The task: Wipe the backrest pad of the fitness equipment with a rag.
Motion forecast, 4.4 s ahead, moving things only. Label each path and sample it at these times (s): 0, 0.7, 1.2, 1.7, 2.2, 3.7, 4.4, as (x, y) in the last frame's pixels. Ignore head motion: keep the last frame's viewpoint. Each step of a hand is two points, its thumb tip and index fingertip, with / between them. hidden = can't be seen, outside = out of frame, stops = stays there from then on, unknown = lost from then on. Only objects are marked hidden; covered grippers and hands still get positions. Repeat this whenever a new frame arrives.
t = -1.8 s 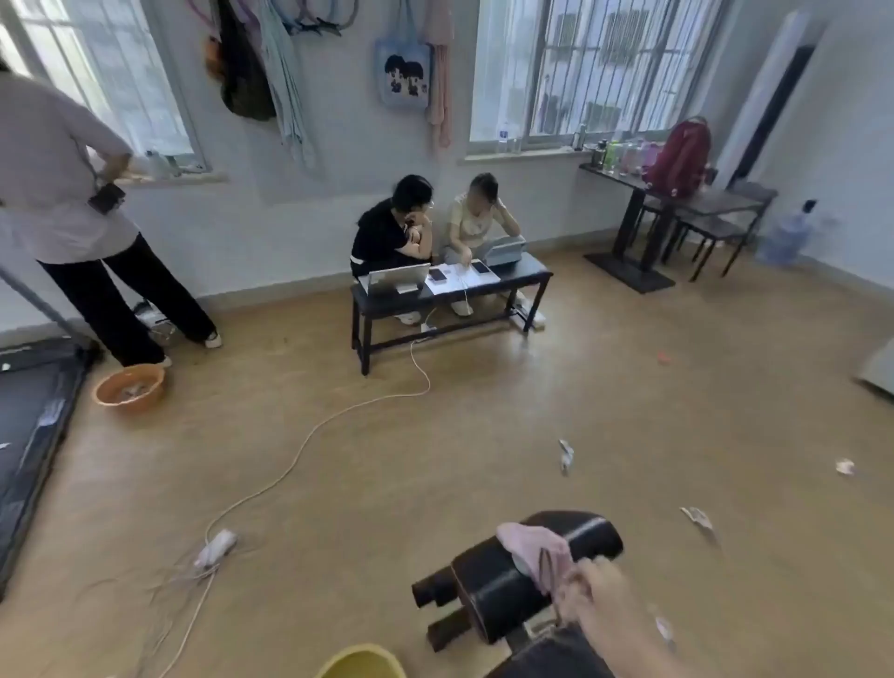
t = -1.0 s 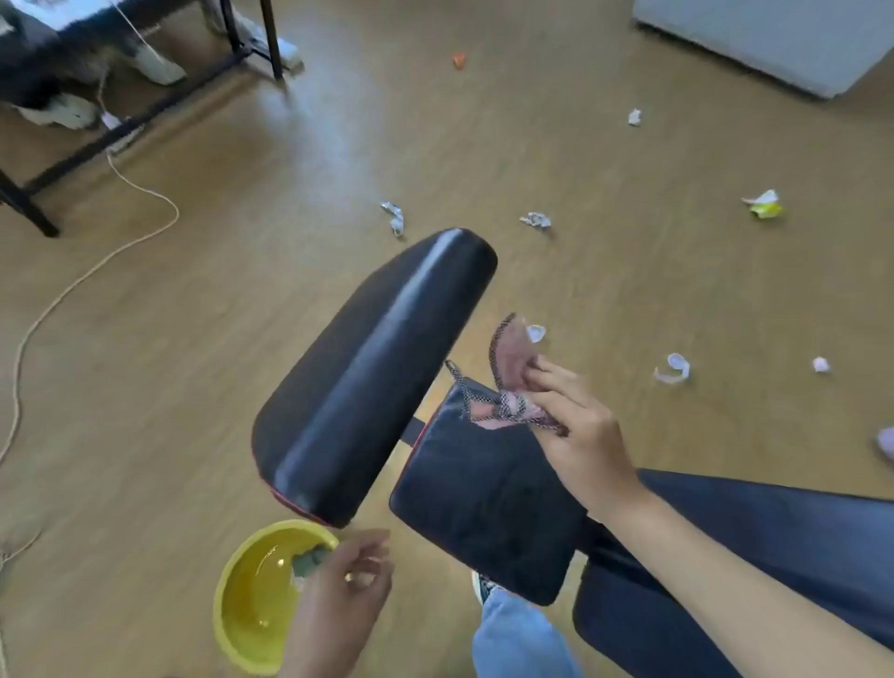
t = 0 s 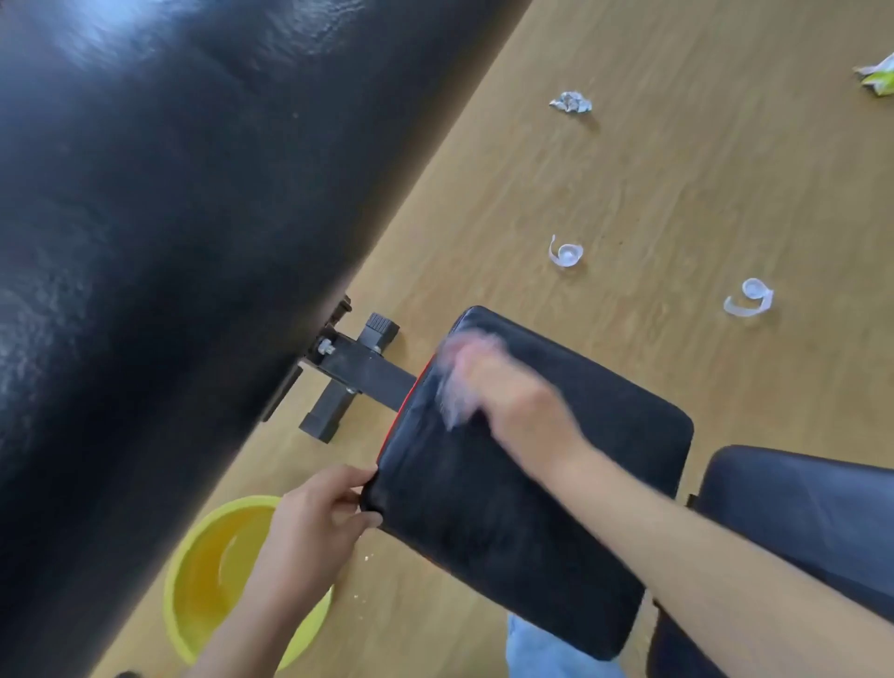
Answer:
pink rag with mesh backing: (465, 372) (536, 370) (560, 443) (543, 586) (584, 625) (558, 335) (643, 512)
left hand: (375, 522)/(381, 478) (378, 520)/(375, 498) (380, 517)/(377, 495) (381, 518)/(378, 495) (383, 517)/(380, 491) (387, 495)/(391, 475) (389, 498)/(380, 467)
right hand: (487, 379)/(462, 374) (570, 400)/(545, 392) (593, 469)/(568, 435) (586, 580)/(556, 557) (626, 628)/(587, 625) (575, 342)/(578, 358) (643, 521)/(655, 534)

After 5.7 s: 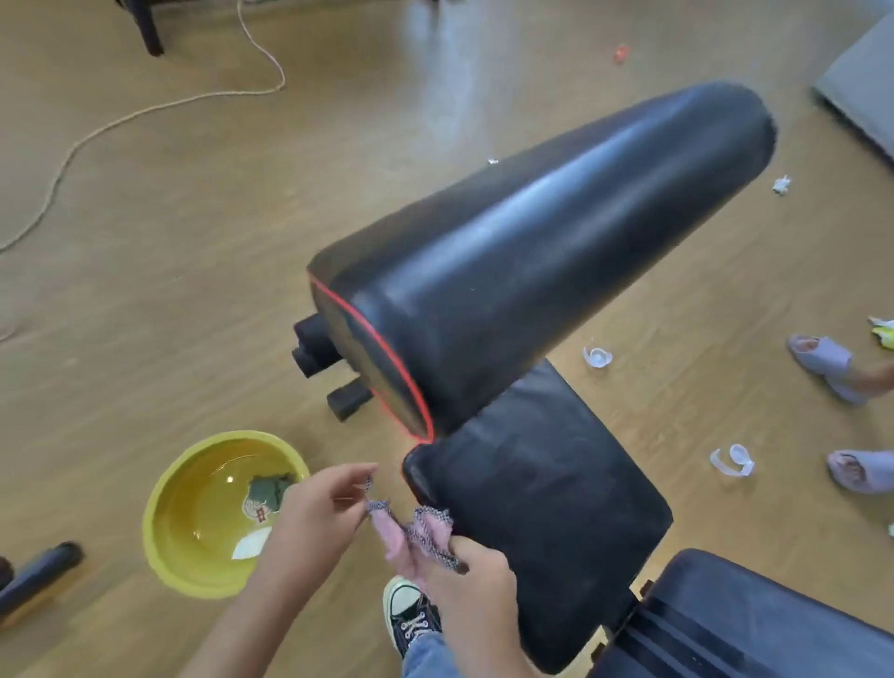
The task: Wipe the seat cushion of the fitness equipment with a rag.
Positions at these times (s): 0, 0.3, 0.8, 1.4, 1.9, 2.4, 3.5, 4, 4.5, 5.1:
pink rag with mesh backing: (415, 538) (111, 673) outside outside outside outside outside outside outside outside
left hand: (367, 510)/(380, 475) outside outside outside outside outside outside outside outside outside
right hand: (409, 535)/(422, 570) outside outside outside outside outside outside outside outside outside

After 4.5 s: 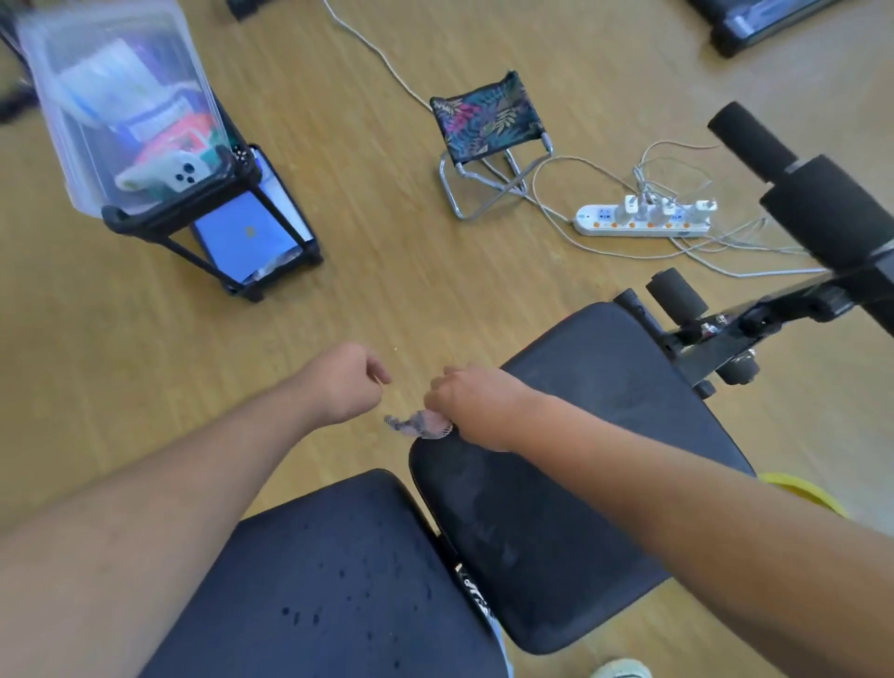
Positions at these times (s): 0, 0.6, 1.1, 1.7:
pink rag with mesh backing: (426, 422) (656, 322) (710, 571) outside
left hand: (367, 392)/(389, 386) (445, 455)/(441, 433) (441, 457)/(441, 442) (445, 458)/(437, 415)
right hand: (461, 405)/(445, 404) (685, 346)/(691, 352) (692, 584)/(687, 609) outside

